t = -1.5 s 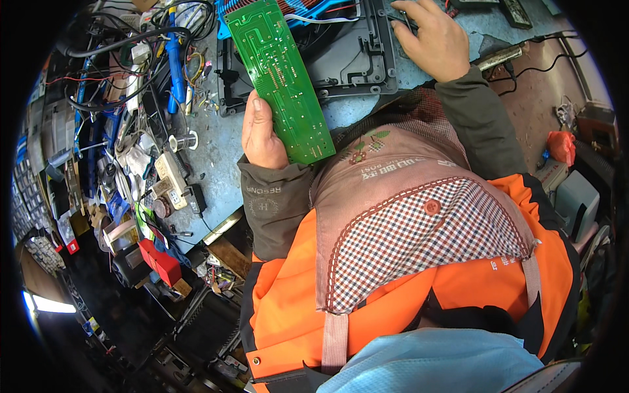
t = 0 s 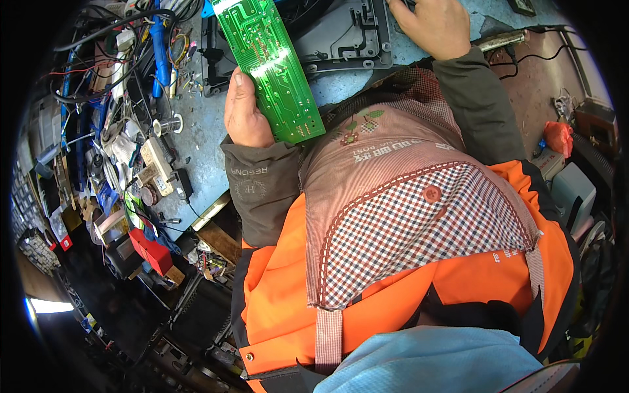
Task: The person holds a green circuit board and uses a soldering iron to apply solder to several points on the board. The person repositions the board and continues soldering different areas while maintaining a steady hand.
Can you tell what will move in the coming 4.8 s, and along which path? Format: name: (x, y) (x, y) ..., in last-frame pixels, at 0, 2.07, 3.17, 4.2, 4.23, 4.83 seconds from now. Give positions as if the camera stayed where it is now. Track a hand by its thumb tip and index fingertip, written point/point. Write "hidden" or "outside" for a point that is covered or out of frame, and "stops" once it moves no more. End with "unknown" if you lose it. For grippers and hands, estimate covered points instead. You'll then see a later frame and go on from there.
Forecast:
green circuit board: (268, 65) (267, 56) (278, 61) (289, 56) stops
left hand: (233, 75)/(260, 55) (241, 77)/(264, 59) (254, 79)/(254, 51) (267, 81)/(260, 53) stops

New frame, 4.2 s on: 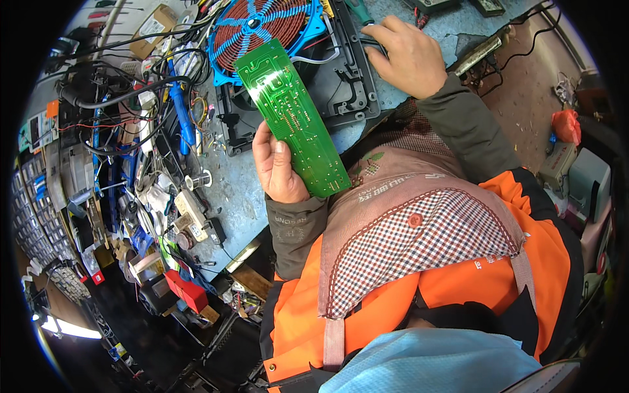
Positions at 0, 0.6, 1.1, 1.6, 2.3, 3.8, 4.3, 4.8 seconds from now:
green circuit board: (293, 118) (295, 117) (296, 117) (296, 116) (296, 115) (312, 66) (310, 71) (310, 72)
right hand: (373, 47)/(368, 32) (373, 47)/(368, 33) (373, 47)/(368, 33) (374, 47)/(369, 33) (361, 123)/(348, 96) (327, 49)/(320, 38) (330, 53)/(323, 39) (328, 57)/(322, 41)

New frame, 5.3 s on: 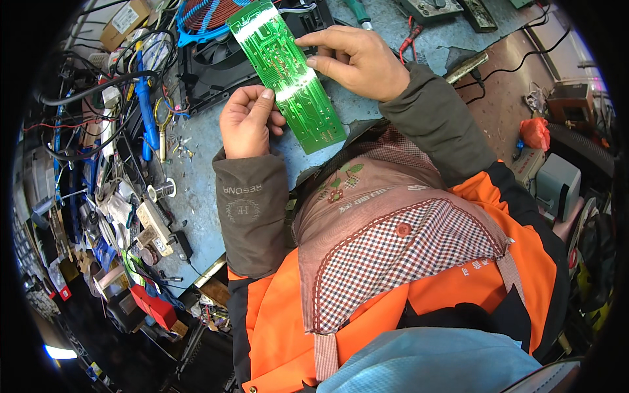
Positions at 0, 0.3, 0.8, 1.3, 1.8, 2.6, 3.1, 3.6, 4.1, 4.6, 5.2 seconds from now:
green circuit board: (287, 76) (288, 75) (300, 74) (288, 76) stops
analog multimeter: (431, 8) (431, 8) (431, 8) outside outside hidden hidden hidden hidden hidden hidden
worn metal soldering tray: (479, 15) (479, 15) (479, 15) (479, 15) (479, 15) hidden hidden hidden (359, 4) (365, 3) (366, 15)
red test lead: (409, 41) (409, 41) (409, 41) (409, 41) (397, 65) (389, 68) (399, 57) stops
left hand: (270, 90)/(272, 91) (270, 88)/(273, 89) (244, 80)/(250, 83) (219, 88)/(224, 92) (222, 87)/(228, 92) (218, 78)/(223, 83) (221, 77)/(227, 81) (273, 81)/(273, 83) stops
right hand: (314, 60)/(299, 39) (313, 62)/(302, 39) (320, 53)/(315, 37) (419, 6)/outside outside (376, 42)/(356, 25) outside (445, 7)/outside (357, 22)/outside (362, 10)/outside outside

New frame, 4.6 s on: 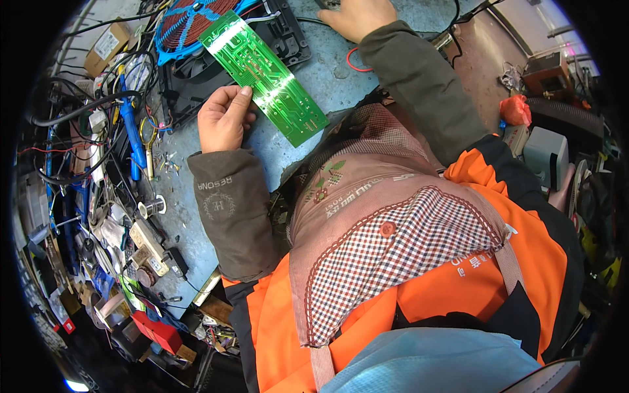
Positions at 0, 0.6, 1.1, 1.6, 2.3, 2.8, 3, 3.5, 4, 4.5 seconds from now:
soldering iron with clear handle: hidden hidden outside (409, 4) (409, 14) (415, 8) (392, 1) (347, 57) (323, 74) (345, 73)
spool of solder wire: (151, 207) (151, 207) (151, 207) (151, 207) (151, 207) (151, 207) (151, 207) (149, 208) (234, 155) (289, 162)
left hand: (245, 88)/(249, 94) (245, 87)/(249, 94) (221, 87)/(227, 93) unknown
right hand: (328, 10)/outside outside outside (387, 3)/(389, 0) (383, 15)/(382, 7) (411, 3)/outside (397, 16)/outside (334, 77)/(336, 51) (308, 145)/(312, 96) (325, 112)/(333, 82)

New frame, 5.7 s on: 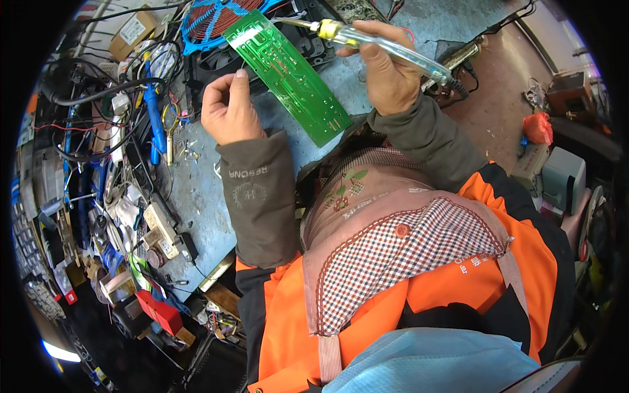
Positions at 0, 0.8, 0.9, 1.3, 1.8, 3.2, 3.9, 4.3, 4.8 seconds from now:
soldering iron with clear handle: (366, 43) (362, 61) (362, 60) (361, 61) (362, 61) (353, 5) (351, 23) (348, 22) (346, 23)
left hand: (241, 71)/(239, 74) (262, 79)/(259, 81) (262, 78)/(260, 81) (265, 79)/(261, 80) (266, 79)/(262, 80) (267, 81)/(265, 83) stops
right hand: (352, 54)/(352, 23) (348, 62)/(349, 49) (348, 62)/(348, 49) (349, 63)/(348, 50) (348, 61)/(349, 49) (358, 3)/outside (347, 14)/(340, 17) (343, 15)/(337, 18) (338, 16)/(336, 22)

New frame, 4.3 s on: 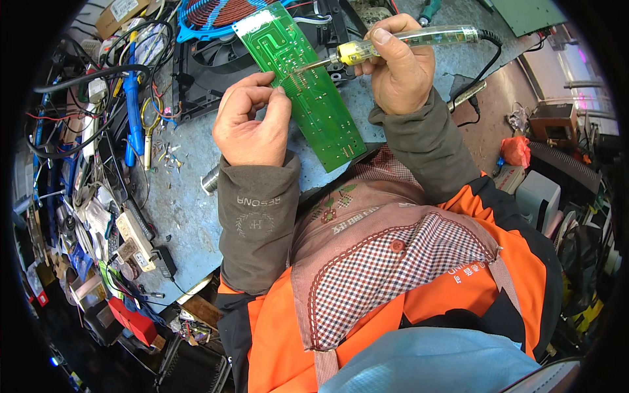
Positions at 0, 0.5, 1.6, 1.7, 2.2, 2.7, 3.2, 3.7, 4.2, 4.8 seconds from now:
right hand: (383, 34)/(373, 35) (379, 34)/(373, 39) (372, 40)/(369, 40) (373, 39)/(368, 39) (376, 42)/(372, 42) (372, 40)/(368, 40) (372, 38)/(367, 39) (374, 40)/(370, 39) (371, 41)/(367, 39) (367, 45)/(368, 43)

